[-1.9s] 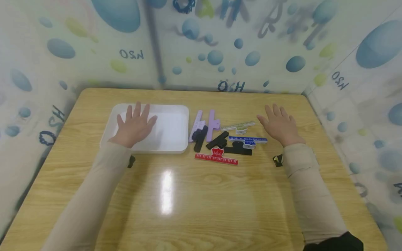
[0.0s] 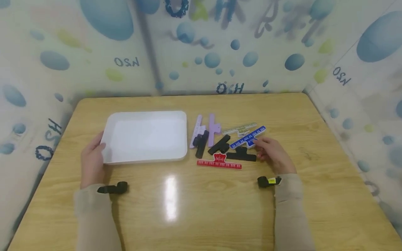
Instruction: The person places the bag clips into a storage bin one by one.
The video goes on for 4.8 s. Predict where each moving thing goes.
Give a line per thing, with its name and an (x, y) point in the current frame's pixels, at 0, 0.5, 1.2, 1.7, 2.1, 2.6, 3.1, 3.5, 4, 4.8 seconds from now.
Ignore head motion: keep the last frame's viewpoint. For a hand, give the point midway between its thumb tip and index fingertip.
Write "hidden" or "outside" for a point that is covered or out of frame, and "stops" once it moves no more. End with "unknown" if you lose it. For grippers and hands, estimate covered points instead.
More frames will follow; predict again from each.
blue piano-key bag clip: (248, 138) (248, 133) (248, 130) (228, 126) (211, 123) (193, 117) (173, 123) (157, 130) (155, 136) (155, 139)
right hand: (251, 144) (251, 136) (252, 129) (233, 125) (215, 121) (198, 117) (178, 121) (162, 130) (158, 134) (158, 139)

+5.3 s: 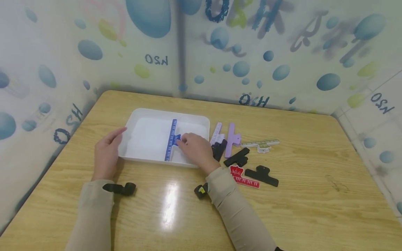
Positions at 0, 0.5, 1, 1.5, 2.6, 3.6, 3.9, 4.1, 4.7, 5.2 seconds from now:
right hand: (175, 141) (176, 141) (176, 142) (176, 141) (190, 129) (217, 128) (218, 131) (218, 133) stops

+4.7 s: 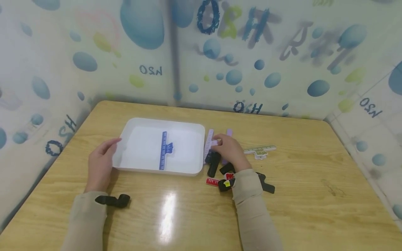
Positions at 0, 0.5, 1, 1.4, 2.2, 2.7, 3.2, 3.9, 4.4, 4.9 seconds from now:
pale lilac piano-key bag clip: (209, 144) (210, 144) (211, 140) (212, 137) (207, 132) (197, 135) (182, 140) (177, 145) stops
right hand: (209, 143) (211, 141) (213, 137) (215, 132) (211, 127) (200, 130) (186, 135) (181, 139) stops

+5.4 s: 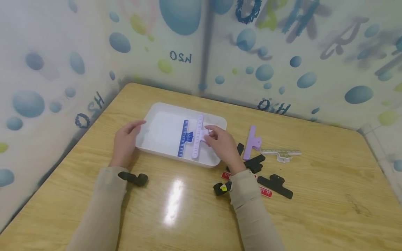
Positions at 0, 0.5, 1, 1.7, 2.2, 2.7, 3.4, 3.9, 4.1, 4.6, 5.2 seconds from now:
right hand: (201, 131) (199, 134) (197, 138) (193, 142) (193, 142) (201, 133) (237, 126) (242, 128) (241, 130) (242, 135) (240, 136)

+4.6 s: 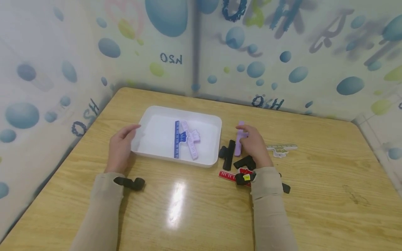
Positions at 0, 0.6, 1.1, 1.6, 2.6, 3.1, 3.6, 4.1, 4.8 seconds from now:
plain purple bag clip: (240, 138) (236, 143) (235, 144) (231, 143) (229, 144) (230, 138) (232, 128) (222, 129) (209, 137)
right hand: (237, 133) (235, 134) (233, 135) (231, 137) (229, 137) (232, 132) (236, 124) (226, 124) (211, 131)

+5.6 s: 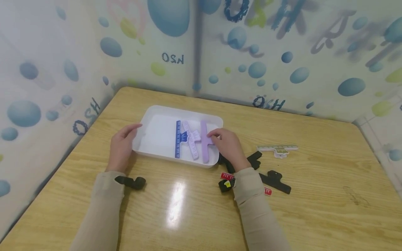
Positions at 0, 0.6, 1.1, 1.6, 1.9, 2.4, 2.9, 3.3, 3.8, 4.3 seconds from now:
blue piano-key bag clip: (180, 139) (180, 139) (174, 138) (171, 138) stops
pale lilac piano-key bag clip: (192, 139) (192, 139) (185, 138) (182, 136) stops
plain purple bag clip: (205, 141) (204, 142) (199, 142) (195, 141) stops
right hand: (206, 137) (205, 138) (202, 140) (201, 140) (203, 140) (218, 127) (235, 128) (260, 130) (278, 140) (280, 144)

